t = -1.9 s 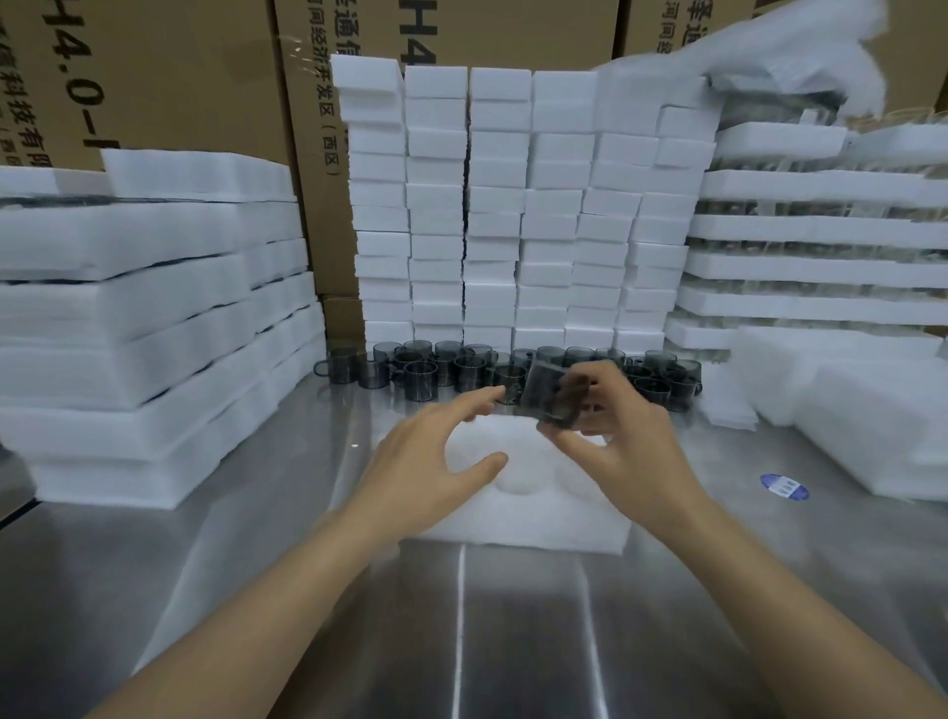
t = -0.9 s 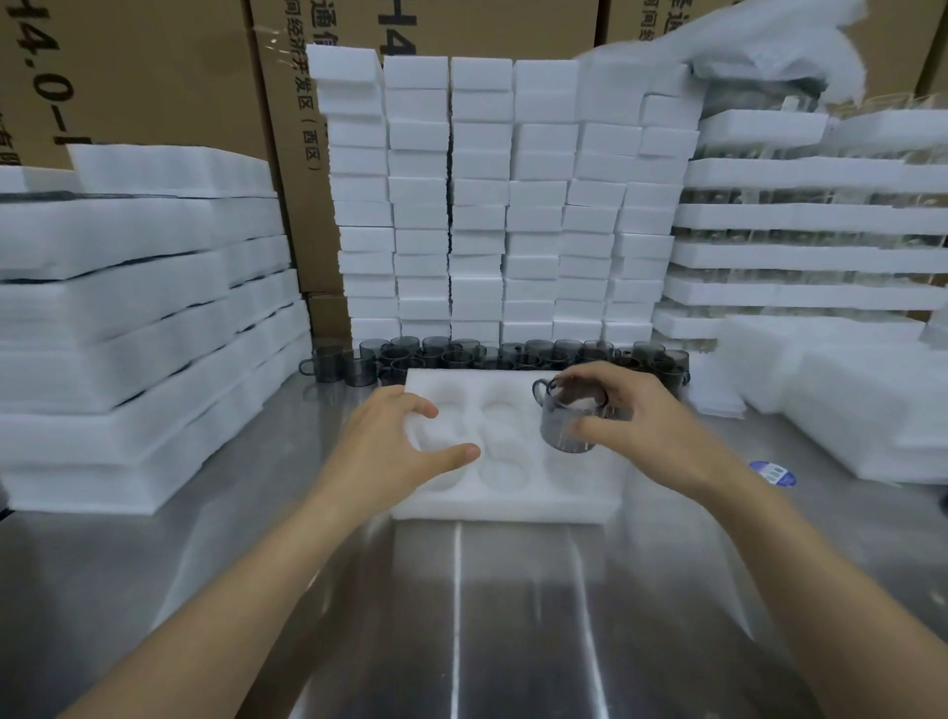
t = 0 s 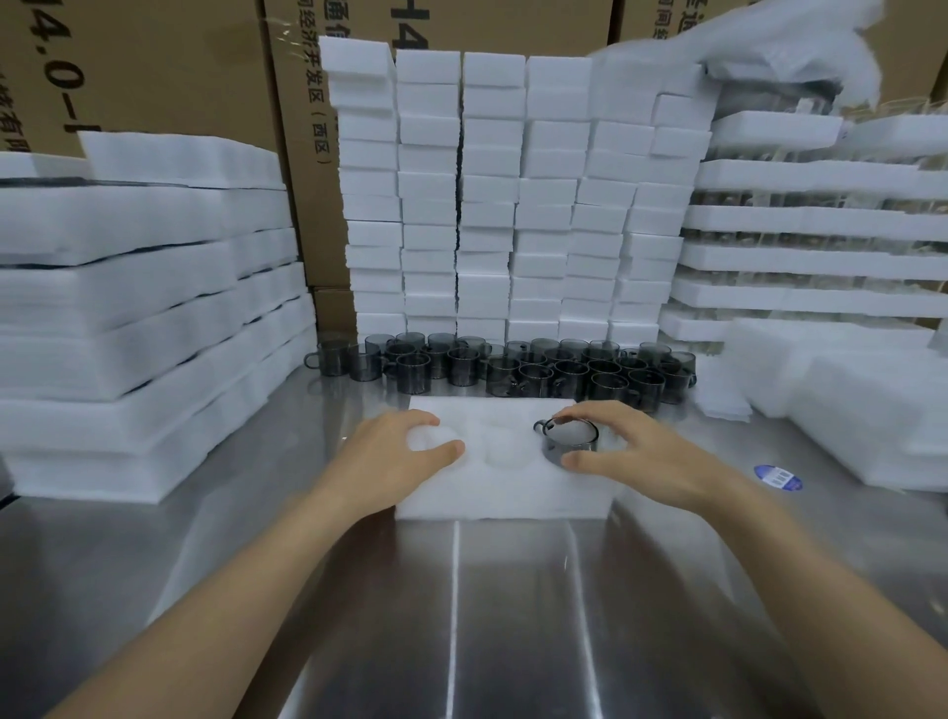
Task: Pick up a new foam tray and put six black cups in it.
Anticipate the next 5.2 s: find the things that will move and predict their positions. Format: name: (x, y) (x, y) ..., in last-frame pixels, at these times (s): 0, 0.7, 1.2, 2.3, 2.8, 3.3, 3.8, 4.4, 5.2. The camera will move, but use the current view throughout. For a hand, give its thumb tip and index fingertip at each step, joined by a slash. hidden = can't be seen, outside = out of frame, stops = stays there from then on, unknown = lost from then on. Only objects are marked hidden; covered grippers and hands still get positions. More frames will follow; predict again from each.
black glass cup: (607, 387) (607, 387) (607, 387) (531, 386) (490, 420) (505, 407) (512, 425) (500, 433) (507, 417)
left hand: (462, 438)/(437, 414) (452, 412)/(443, 410) (399, 430)/(372, 453) (494, 436)/(482, 364) (486, 448)/(483, 384) (508, 449)/(499, 360) (510, 420)/(490, 412) (512, 469)/(499, 412) (495, 446)/(510, 376)
right hand: (560, 454)/(552, 419) (574, 425)/(569, 420) (613, 421)/(623, 373) (526, 420)/(537, 409) (504, 467)/(512, 395) (536, 397)/(531, 407) (517, 427)/(508, 396) (514, 463)/(493, 399) (520, 445)/(520, 387)

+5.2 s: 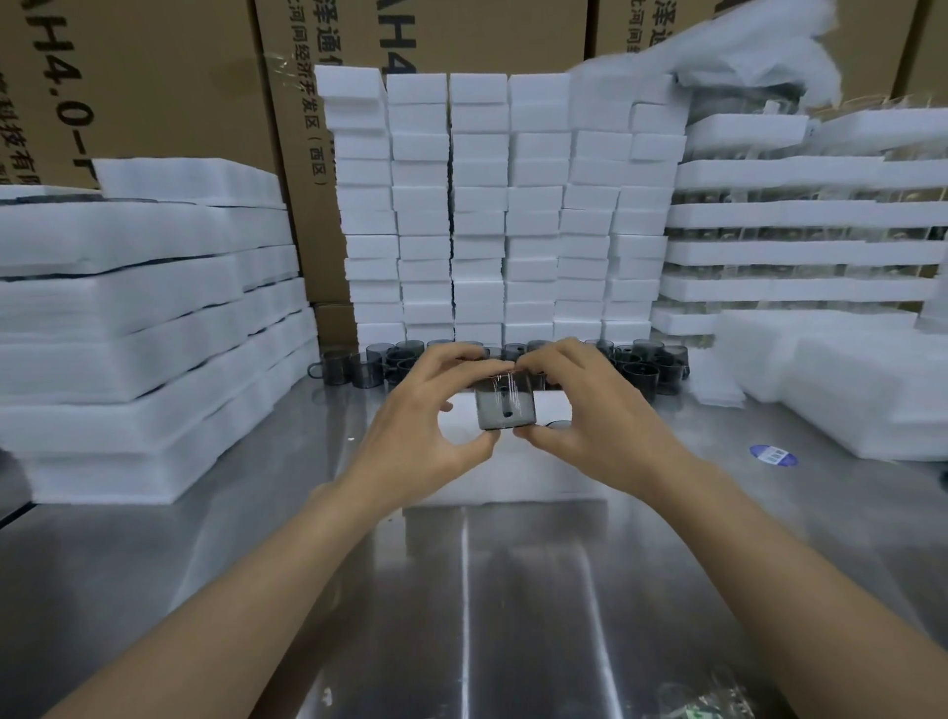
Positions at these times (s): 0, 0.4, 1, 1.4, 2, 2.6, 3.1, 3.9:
black glass cup: (505, 400) (505, 399) (501, 398) (504, 399) (545, 383) (536, 405) (511, 419) (508, 437)
left hand: (495, 429)/(505, 361) (490, 423)/(492, 365) (497, 426)/(489, 370) (500, 433)/(493, 365) (452, 413)/(460, 351) (470, 448)/(436, 414) stops
right hand: (519, 428)/(516, 372) (518, 428)/(508, 370) (515, 428)/(505, 366) (516, 433)/(514, 369) (531, 382)/(532, 350) (505, 414)/(544, 384) (482, 443)/(517, 399) (495, 436)/(522, 423)

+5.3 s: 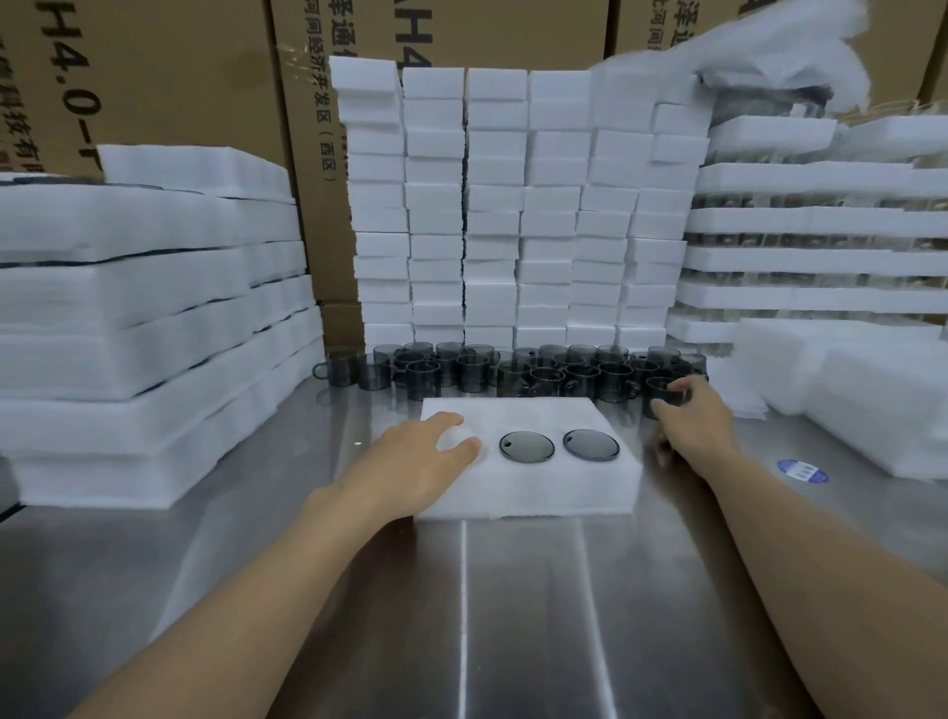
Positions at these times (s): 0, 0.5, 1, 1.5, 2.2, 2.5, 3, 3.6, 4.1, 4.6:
black glass cup: (662, 396) (681, 425) (519, 394) (512, 383) (532, 408) (532, 420) (535, 401) (525, 395) (528, 396) (533, 398)
left hand: (476, 435)/(464, 412) (473, 424)/(469, 396) (516, 428)/(488, 338) (525, 424)/(495, 339) (483, 361)/(465, 432) (495, 384)/(481, 434) (527, 438)/(514, 369) (513, 435)/(505, 353) (518, 434)/(498, 374) (513, 436)/(515, 351)
right hand: (660, 406)/(668, 395) (665, 430)/(680, 423) (525, 442)/(539, 424) (549, 440)/(532, 360) (507, 449)/(523, 378) (519, 449)/(520, 382) (561, 423)/(544, 343) (540, 430)/(541, 366) (540, 433)/(548, 361) (539, 435)/(537, 369)

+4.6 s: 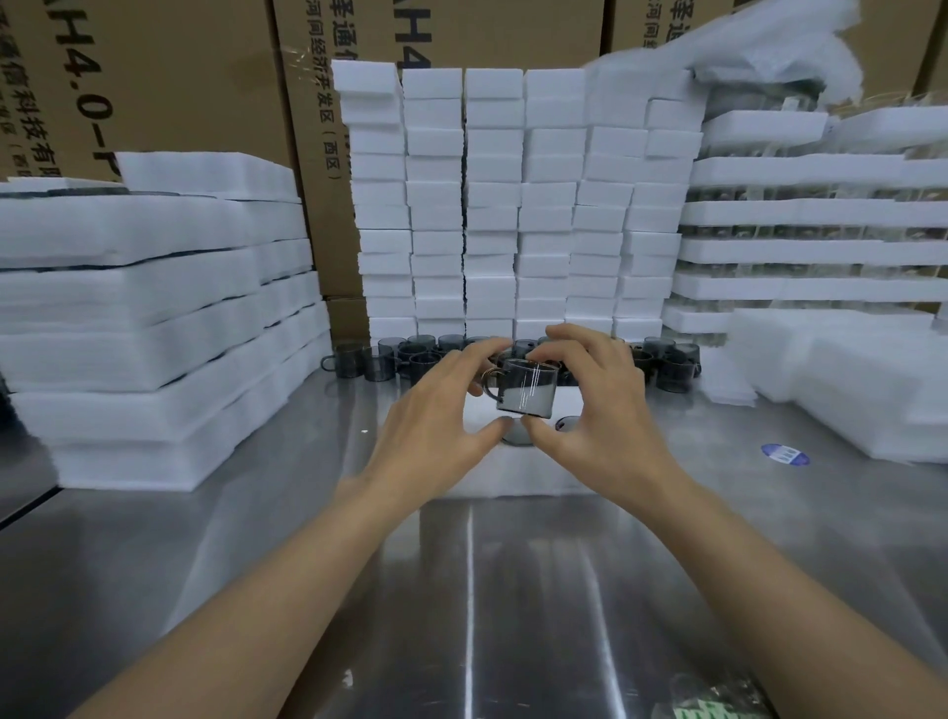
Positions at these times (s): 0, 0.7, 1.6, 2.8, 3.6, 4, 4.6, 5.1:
black glass cup: (526, 387) (506, 387) (458, 420) (460, 430) stops
black glass cup: (608, 371) (608, 371) (608, 371) (608, 371) (608, 371) (633, 385) (574, 364) (493, 397)
left hand: (507, 422)/(509, 343) (518, 389)/(514, 353) (463, 414)/(485, 386) (481, 413)/(476, 384) (412, 367)/(413, 366) (404, 376)/(413, 376) (471, 396)/(467, 337) (496, 428)/(487, 369)
right hand: (531, 421)/(529, 359) (502, 422)/(520, 366) (537, 419)/(538, 385) (540, 416)/(531, 407) (612, 389)/(618, 358) (621, 403)/(638, 392) (568, 389)/(587, 373) (507, 431)/(500, 368)

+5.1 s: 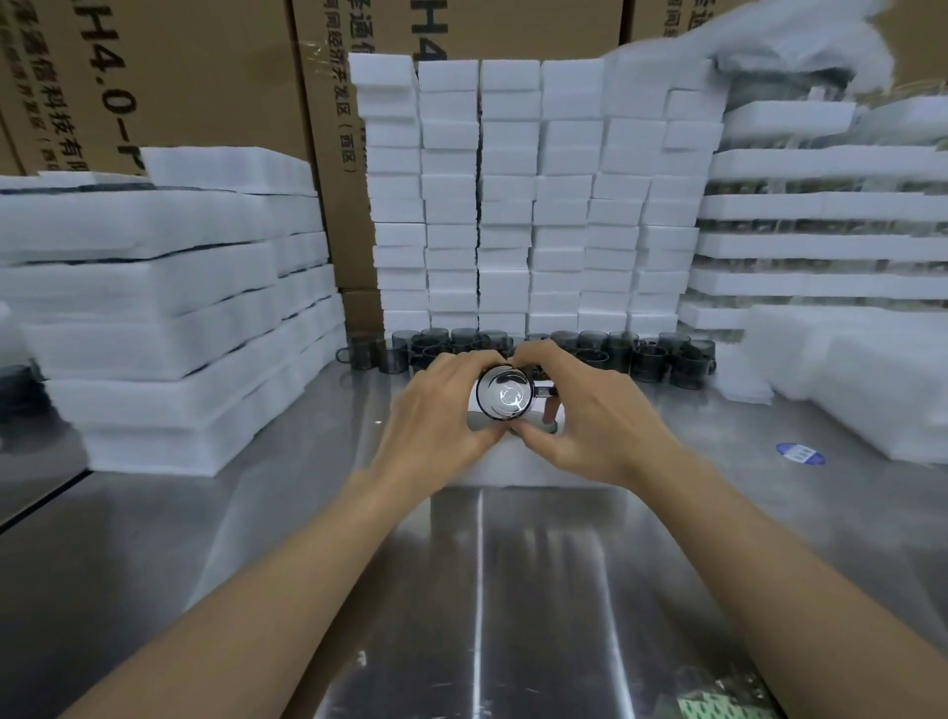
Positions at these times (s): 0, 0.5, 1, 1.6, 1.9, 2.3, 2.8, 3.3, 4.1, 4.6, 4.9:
white foam tray with six pockets: (526, 439) (526, 439) (526, 439) (526, 439) (526, 439) (526, 439) (526, 439) (531, 425) (537, 416) stops
black glass cup: (505, 391) (514, 371) (515, 379) (517, 377) (514, 372) (512, 376) (520, 384) (608, 353) (617, 341) (636, 342) (597, 365)
left hand: (507, 421)/(499, 363) (533, 409)/(509, 331) (537, 405)/(506, 359) (512, 408)/(495, 353) (509, 404)/(486, 347) (513, 410)/(502, 342) (522, 416)/(514, 337) (507, 422)/(448, 338) (501, 452)/(461, 332) (501, 454)/(469, 339) (500, 453)/(469, 338)
right hand: (519, 424)/(512, 363) (536, 339)/(531, 344) (529, 347)/(525, 374) (518, 406)/(521, 340) (528, 415)/(529, 339) (516, 410)/(520, 346) (521, 373)/(522, 357) (590, 348)/(612, 329) (618, 304)/(648, 347) (647, 294)/(668, 352) (582, 336)/(630, 362)

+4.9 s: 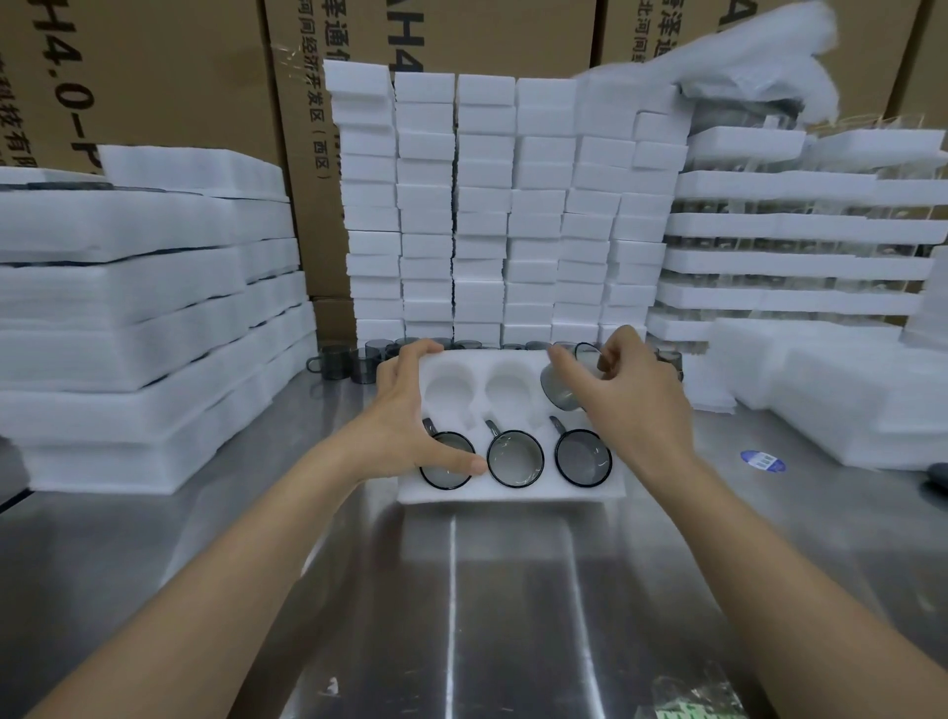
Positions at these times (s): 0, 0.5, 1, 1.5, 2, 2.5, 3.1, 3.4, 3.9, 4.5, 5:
white foam tray with six pockets: (512, 427) (511, 427) (513, 426) (510, 427) (510, 427) (504, 444) stops
black glass cup: (573, 377) (578, 375) (576, 382) (575, 381) (555, 401) stops
black glass cup: hidden hidden hidden hidden hidden (563, 377) (563, 377) (583, 375) (644, 377) (496, 399) (510, 406)
left hand: (476, 465)/(445, 349) (476, 466)/(447, 352) (480, 469)/(449, 351) (479, 467)/(447, 352) (483, 462)/(440, 341) (475, 427)/(427, 384) (462, 425)/(432, 381) (460, 422)/(432, 381) (452, 413)/(451, 381) (496, 431)/(484, 366) (502, 440)/(499, 365)
right hand: (558, 348)/(604, 373) (546, 358)/(612, 360) (556, 353)/(600, 363) (554, 366)/(552, 389) (581, 351)/(559, 394) (609, 416)/(608, 425) (568, 388)/(575, 371) (582, 395)/(593, 389) (627, 392)/(636, 394) (507, 427)/(524, 379) (503, 444)/(507, 382)

